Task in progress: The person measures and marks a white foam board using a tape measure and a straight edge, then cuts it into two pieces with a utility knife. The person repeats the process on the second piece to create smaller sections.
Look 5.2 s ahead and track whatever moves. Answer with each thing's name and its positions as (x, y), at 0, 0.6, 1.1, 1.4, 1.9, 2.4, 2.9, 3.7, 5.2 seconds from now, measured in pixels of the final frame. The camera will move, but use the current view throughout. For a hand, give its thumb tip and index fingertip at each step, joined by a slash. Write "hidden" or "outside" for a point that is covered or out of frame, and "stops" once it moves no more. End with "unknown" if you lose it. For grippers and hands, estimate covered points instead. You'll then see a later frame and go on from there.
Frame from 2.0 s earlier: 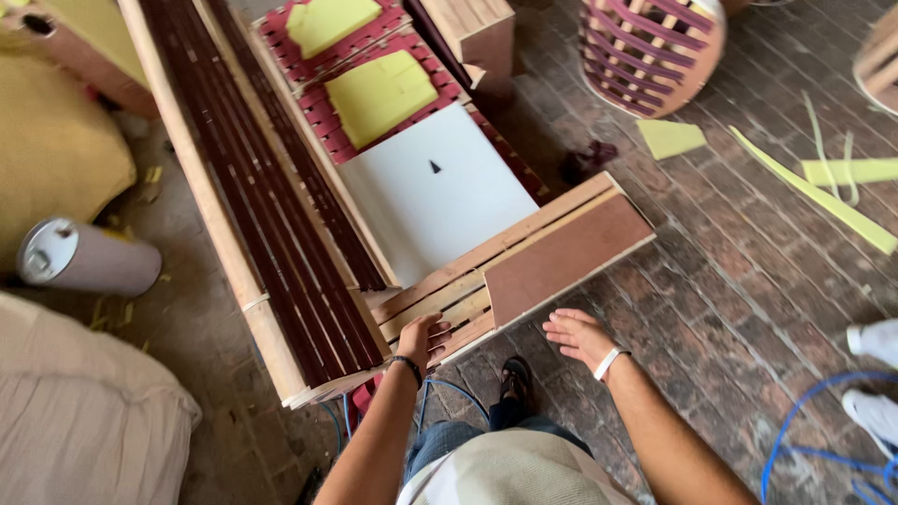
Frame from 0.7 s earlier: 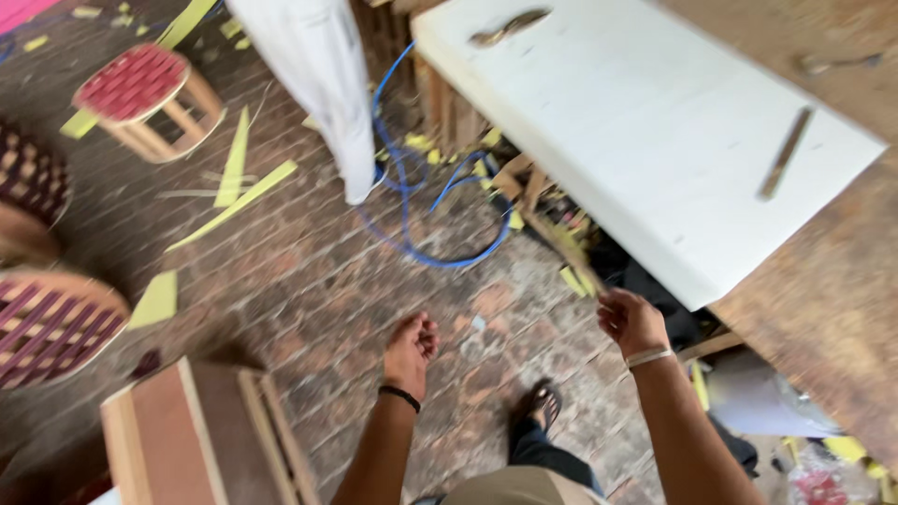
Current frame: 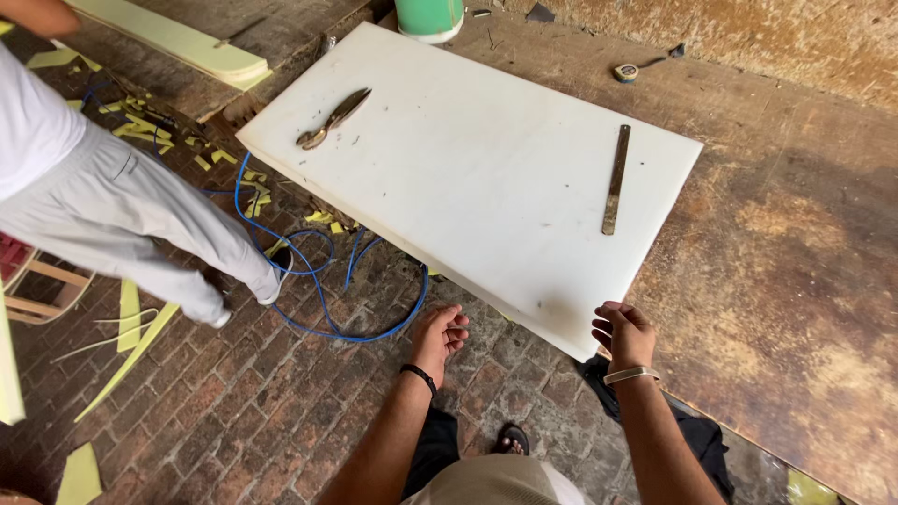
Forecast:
white foam board: (474, 175) (474, 175) (474, 175) (474, 175) (474, 175) (478, 157) (480, 110) (574, 126) (612, 148)
long flat steel blade: (616, 180) (616, 172) (552, 146) (507, 126) (531, 86) (511, 46) outside (583, 246) (593, 180)
large metal scissors: (333, 119) (333, 119) (319, 95) (337, 106) (365, 156) (369, 163) (367, 167) outside (474, 142)
left hand: (451, 309)/(459, 310) (429, 220)/(433, 223) (339, 135)/(314, 125) (349, 150)/(340, 150) (388, 201)/(389, 199) (389, 217)/(398, 212) (389, 213)/(395, 199) (528, 16)/(531, 7) (481, 166)/(474, 174)
right hand: (608, 307)/(606, 305) (595, 236)/(615, 235) (529, 205)/(534, 201) (503, 182)/(504, 186) (538, 111)/(533, 112) (519, 72)/(521, 80) outside (564, 255)/(547, 256) (565, 220)/(573, 225)

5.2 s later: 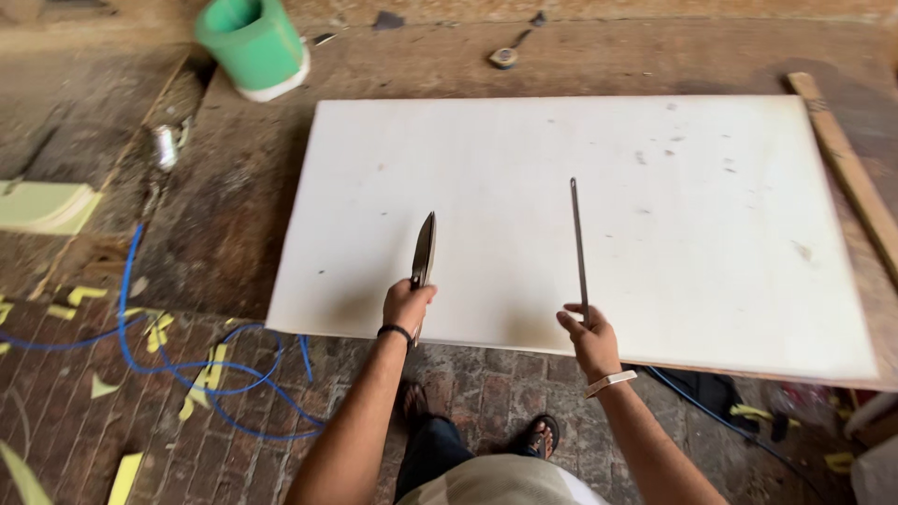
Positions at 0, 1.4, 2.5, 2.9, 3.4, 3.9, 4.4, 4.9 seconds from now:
long flat steel blade: (581, 274) (542, 167) (553, 182) (651, 252) outside outside (769, 275) (588, 269)
large metal scissors: (421, 274) hidden (266, 194) stops
blue tape measure: (502, 58) (495, 4) (509, 144) (655, 232) (584, 207) (516, 221) (511, 222) (493, 219)
left hand: (433, 288)/(427, 298) (517, 91)/(521, 69) (517, 215)/(500, 219) (630, 290)/(608, 275) (517, 256)/(509, 255) (464, 262)/(458, 261) (468, 261)/(463, 258) (489, 263)/(487, 260)
right hand: (560, 315)/(564, 311) (533, 193)/(549, 191) (531, 209)/(525, 225) (619, 280)/(619, 292) (848, 290)/(863, 297) (844, 288)/(852, 295) (747, 295)/(711, 289) (598, 304)/(597, 288)

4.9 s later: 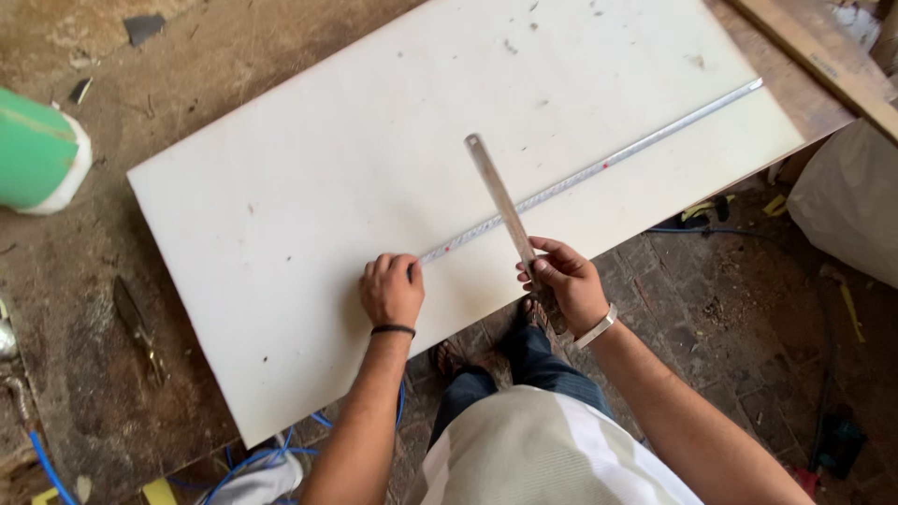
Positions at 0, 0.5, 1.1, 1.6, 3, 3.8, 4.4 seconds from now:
long flat steel blade: (515, 229) (540, 286) (529, 284) (534, 292) (536, 298) (535, 251) (447, 195)
blue tape measure: (404, 272) (404, 269) (406, 271) (405, 269) (405, 269) (346, 178) (295, 104)
left hand: (418, 263)/(414, 262) (418, 262)/(415, 264) (418, 263)/(416, 266) (418, 262)/(416, 265) (420, 266)/(418, 267) (364, 173)/(362, 174) (309, 101)/(311, 104)
right hand: (541, 259)/(532, 242) (530, 293)/(531, 256) (525, 289)/(519, 259) (526, 288)/(519, 264) (533, 304)/(525, 284) (520, 248)/(516, 221) (423, 180)/(424, 160)

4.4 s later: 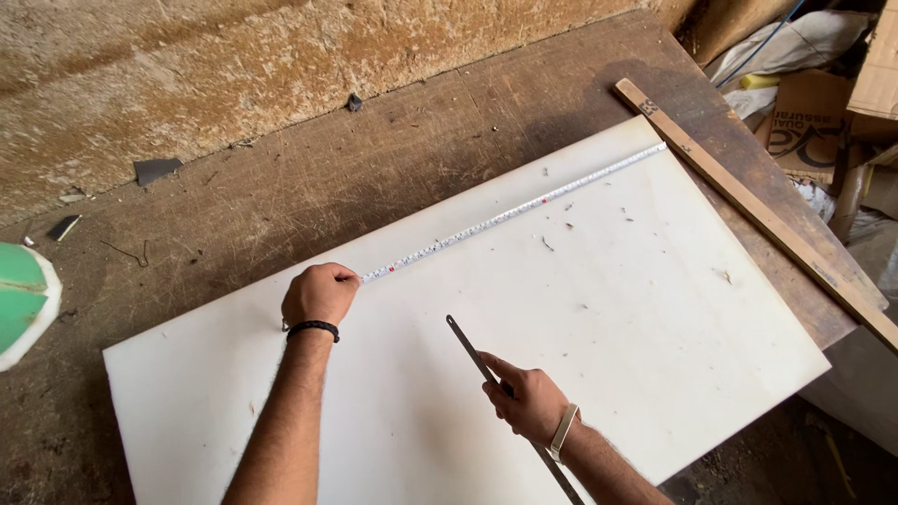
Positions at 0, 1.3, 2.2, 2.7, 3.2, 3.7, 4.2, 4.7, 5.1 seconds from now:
long flat steel blade: (512, 403) (477, 340) (477, 339) (483, 354) (476, 349) (509, 364) (696, 341) (766, 286) (793, 278)
blue tape measure: (338, 282) (344, 301) (345, 300) (349, 300) (344, 297) (350, 295) (486, 303) (606, 327) (559, 353)
long wooden straightedge: (779, 236) (779, 236) (779, 236) (779, 236) (779, 236) (779, 236) (779, 236) (722, 305) (695, 268)
left hand: (354, 280)/(355, 282) (361, 290)/(356, 292) (359, 291)/(356, 292) (361, 290)/(358, 291) (360, 288)/(356, 289) (359, 284)/(356, 284) (504, 294)/(501, 287) (629, 317)/(616, 305) (578, 344)/(569, 336)
right hand: (486, 385)/(481, 354) (462, 321)/(454, 290) (464, 321)/(457, 293) (463, 323)/(455, 295) (464, 325)/(455, 298) (490, 351)/(489, 323) (669, 327)/(673, 316) (750, 301)/(771, 277) (767, 294)/(787, 290)

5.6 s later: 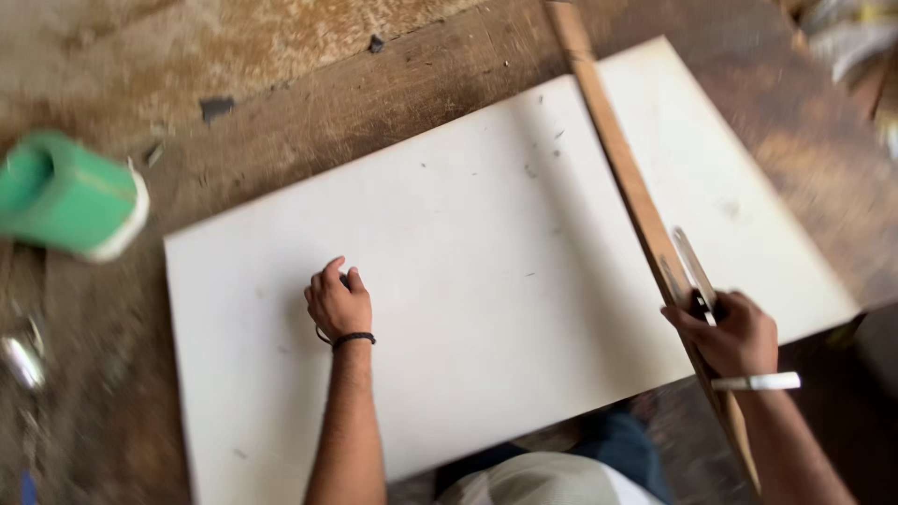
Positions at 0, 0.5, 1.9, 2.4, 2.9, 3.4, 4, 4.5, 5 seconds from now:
long flat steel blade: (711, 302) (455, 330) (481, 385) (453, 384) (474, 386) (481, 385) (544, 381) (523, 342) (526, 346)
blue tape measure: (344, 283) (307, 277) stops
long wooden straightedge: (671, 274) (366, 255) (438, 282) (418, 284) (425, 276) (431, 259) (456, 313) (466, 359) (472, 380)
left hand: (353, 272)/(340, 261) (393, 273)/(379, 244) (458, 269)/(424, 222) (416, 258)/(401, 226) (450, 265)/(413, 217) (456, 265)/(423, 219) (461, 256)/(428, 214) (505, 411)/(451, 354) (504, 403)/(448, 351)
right hand: (666, 315)/(691, 310) (427, 329)/(459, 315) (454, 387)/(481, 346) (429, 393)/(460, 353) (448, 387)/(476, 354) (450, 386)/(478, 352) (516, 374)/(531, 367) (495, 353)/(516, 353) (495, 357)/(515, 356)

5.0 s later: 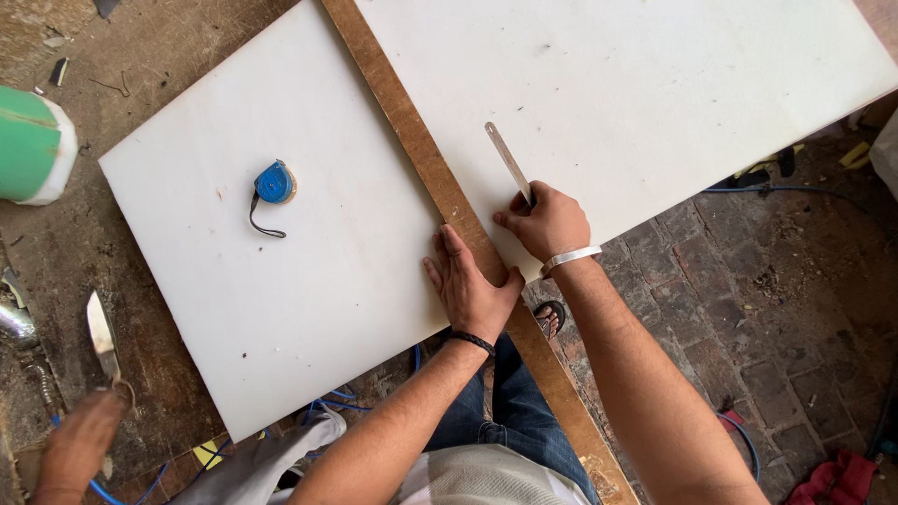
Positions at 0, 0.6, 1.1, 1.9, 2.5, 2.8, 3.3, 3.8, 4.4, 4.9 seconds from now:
long flat steel blade: (530, 199) (529, 198) (530, 195) (533, 192) (531, 192) (531, 193) (541, 197) (454, 84) (413, 42) (411, 41)
long wooden straightedge: (467, 236) (463, 228) (459, 212) (458, 214) (457, 214) (459, 216) (447, 199) (407, 136) (385, 116) (386, 118)
left hand: (518, 266)/(444, 224) (514, 268)/(448, 223) (515, 267)/(448, 220) (515, 267)/(449, 219) (515, 266)/(453, 216) (522, 269)/(455, 217) (473, 226)/(434, 187) (406, 129)/(359, 60) (400, 142)/(355, 75) (392, 85)/(328, 54)
right hand: (497, 219)/(520, 213) (499, 218)/(519, 211) (493, 223)/(522, 210) (498, 216)/(523, 209) (497, 215)/(523, 210) (497, 219)/(523, 211) (506, 208)/(522, 207) (419, 75)/(455, 43) (384, 44)/(417, 13) (372, 43)/(413, 12)

